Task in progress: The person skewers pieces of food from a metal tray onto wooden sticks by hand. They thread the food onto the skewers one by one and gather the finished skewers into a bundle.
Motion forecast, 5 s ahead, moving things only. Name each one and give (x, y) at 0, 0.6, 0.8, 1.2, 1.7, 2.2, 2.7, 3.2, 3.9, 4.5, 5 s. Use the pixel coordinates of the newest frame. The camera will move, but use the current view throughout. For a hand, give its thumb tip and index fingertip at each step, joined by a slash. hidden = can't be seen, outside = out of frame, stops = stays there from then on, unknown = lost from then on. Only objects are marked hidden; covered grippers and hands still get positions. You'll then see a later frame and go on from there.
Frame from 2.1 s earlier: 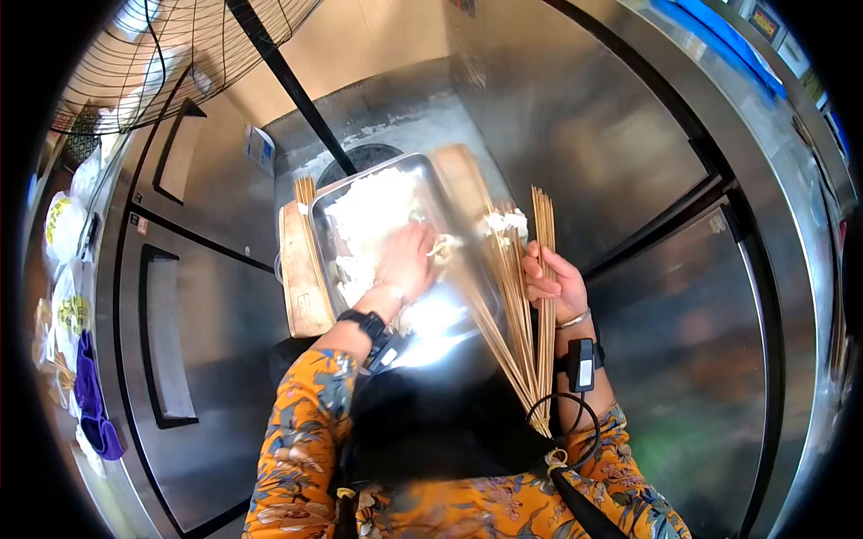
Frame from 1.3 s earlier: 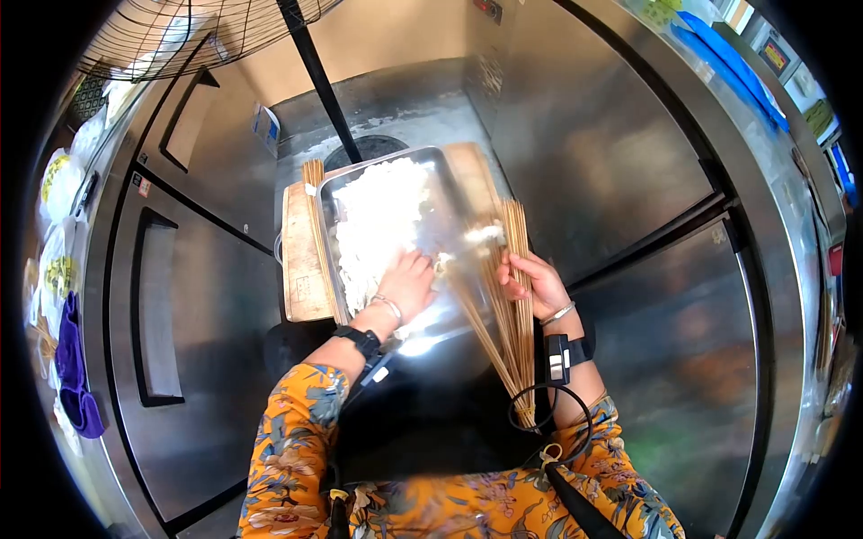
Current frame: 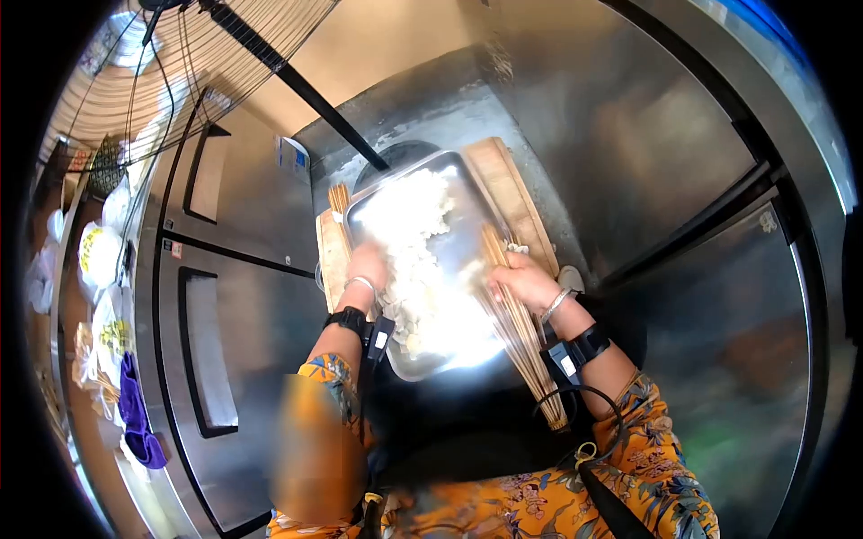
bundle of wooden skewers: (519, 330) (521, 334) (522, 334) (522, 327) (518, 324) (524, 338) (522, 346) stops
white food piece: hidden hidden hidden hidden (326, 213) (359, 222) (403, 235) (463, 253) (459, 261) (459, 254) (459, 252)
left hand: (380, 258)/(381, 251) (393, 272)/(392, 271) (391, 261)/(392, 257) (327, 225)/(331, 210) (325, 219)/(325, 217) (448, 274)/(449, 270) (468, 252)/(469, 251) (464, 256)/(467, 252) (449, 248)/(451, 238) (448, 242)/(443, 234) (456, 247)/(446, 234)
right hand: (488, 277)/(483, 274) (490, 275)/(487, 275) (491, 275)/(489, 278) (495, 280)/(498, 284) (492, 278)/(496, 284) (490, 282)/(484, 279) (486, 295)/(486, 292) (491, 297)/(487, 294) (492, 296)/(490, 293) (487, 300)/(485, 299) (487, 299)/(485, 298)

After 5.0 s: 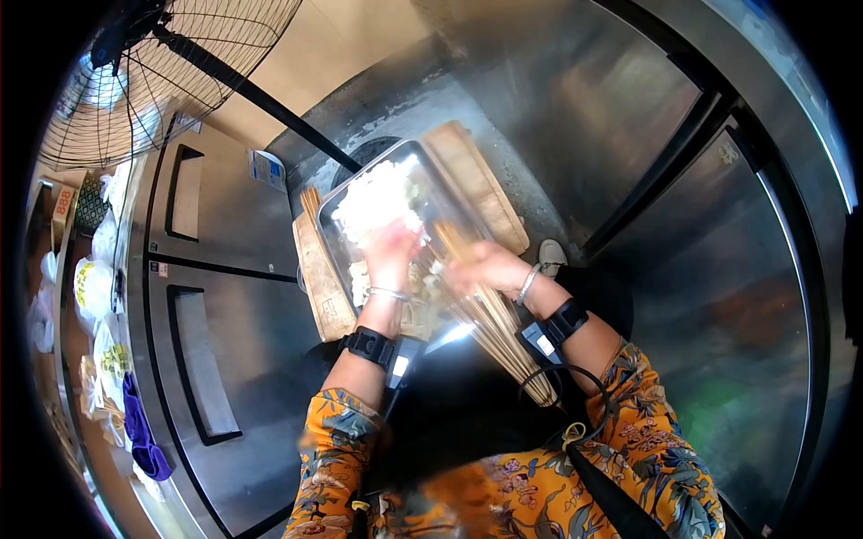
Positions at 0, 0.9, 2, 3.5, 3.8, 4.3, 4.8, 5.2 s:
white food piece: (421, 234) (425, 236) (429, 251) hidden hidden hidden hidden hidden
left hand: (417, 229)/(407, 220) (426, 241)/(421, 233) (419, 243)/(424, 237) (436, 260)/(434, 249) (443, 243)/(445, 243) (437, 247)/(424, 229) (436, 247)/(431, 232) (396, 261)/(395, 250)

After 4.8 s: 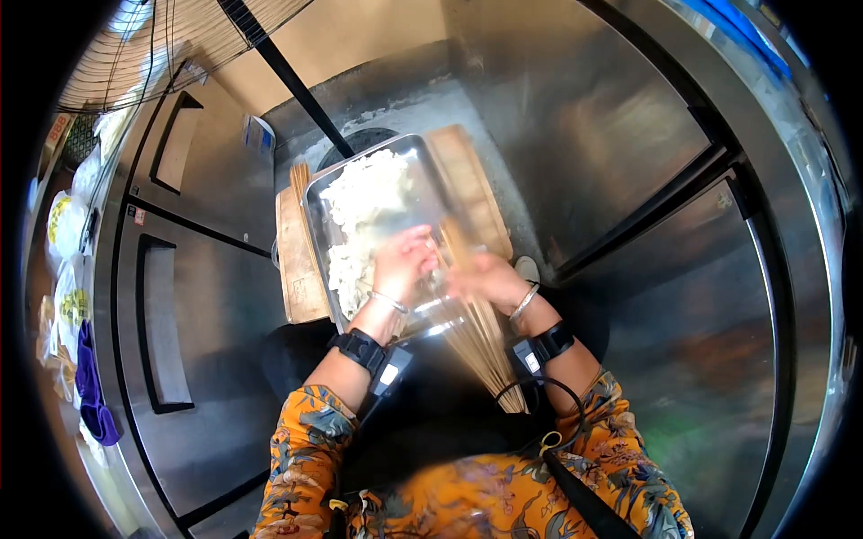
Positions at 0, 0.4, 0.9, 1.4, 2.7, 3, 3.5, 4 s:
white food piece: hidden hidden (392, 240) (419, 227) (429, 247) (439, 257) hidden hidden
left hand: (428, 242)/(425, 227) (380, 251)/(382, 240) (386, 237)/(389, 235) (413, 230)/(416, 226) (422, 240)/(425, 241) (434, 255)/(433, 252) (427, 245)/(427, 242) (428, 240)/(428, 240)

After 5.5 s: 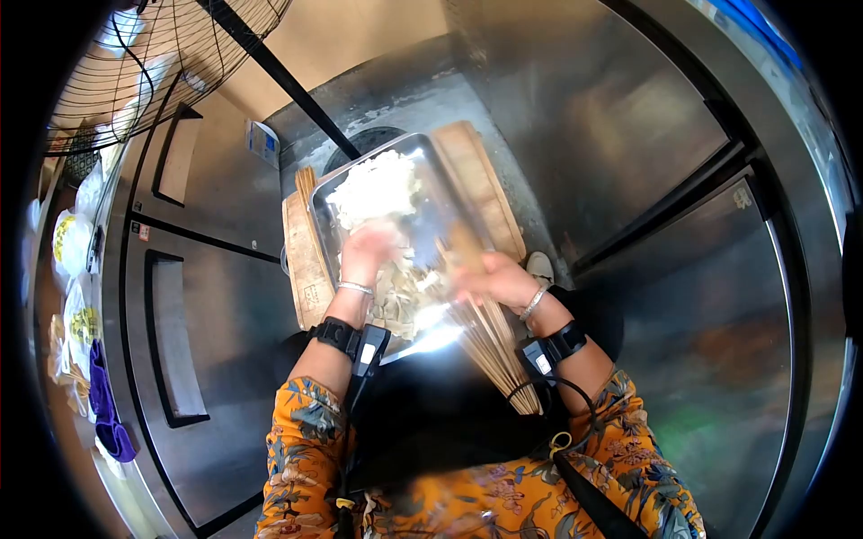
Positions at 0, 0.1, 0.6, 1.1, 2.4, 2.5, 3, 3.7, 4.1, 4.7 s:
white food piece: hidden hidden hidden hidden hidden hidden hidden hidden (400, 232) (426, 238)
left hand: (383, 230)/(389, 225) (397, 233)/(402, 229) (420, 234)/(424, 228) (418, 235)/(422, 231) (435, 258)/(432, 252) (435, 250)/(435, 247) (434, 250)/(434, 247) (394, 245)/(405, 231) (402, 237)/(402, 235) (423, 240)/(426, 236)

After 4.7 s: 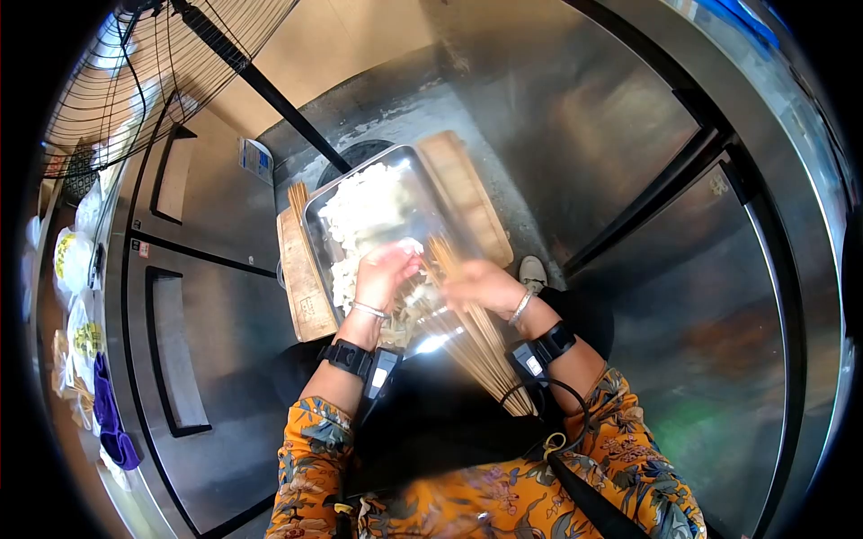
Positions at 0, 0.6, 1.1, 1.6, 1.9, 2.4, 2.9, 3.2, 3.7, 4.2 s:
white food piece: (411, 247) (418, 256) (422, 257) (433, 273) hidden hidden hidden hidden hidden hidden
left hand: (408, 249)/(412, 245) (418, 259)/(419, 255) (413, 251)/(416, 247) (430, 273)/(431, 271) (432, 270)/(429, 269) (426, 260)/(428, 258) (427, 262)/(423, 253) (379, 255)/(384, 246) (388, 269)/(391, 263) (407, 256)/(409, 246)

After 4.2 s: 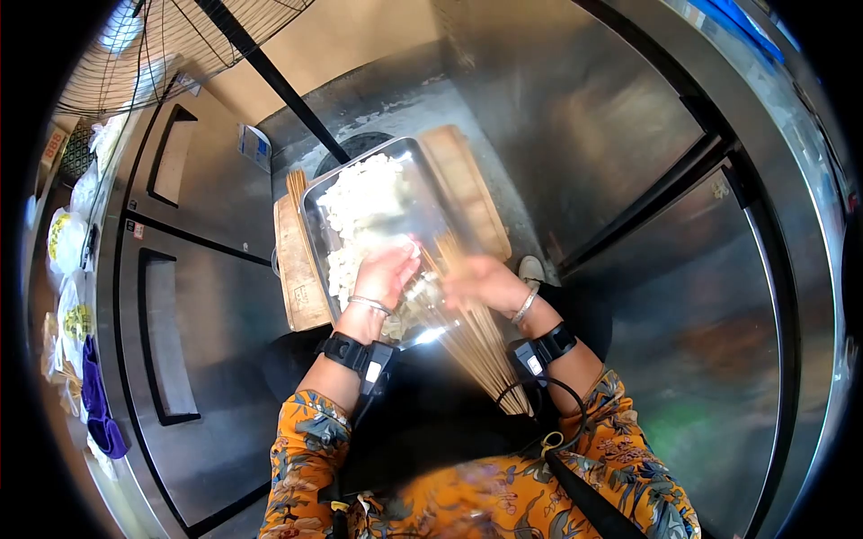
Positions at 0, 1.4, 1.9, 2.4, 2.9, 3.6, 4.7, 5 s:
white food piece: (411, 247) (415, 245) (408, 238) (432, 260) (435, 254) (437, 261) hidden hidden
left hand: (407, 246)/(409, 237) (423, 248)/(428, 247) (413, 238)/(410, 230) (429, 249)/(431, 253) (439, 258)/(436, 253) (436, 258)/(432, 254) (399, 247)/(396, 234) (410, 250)/(412, 245)

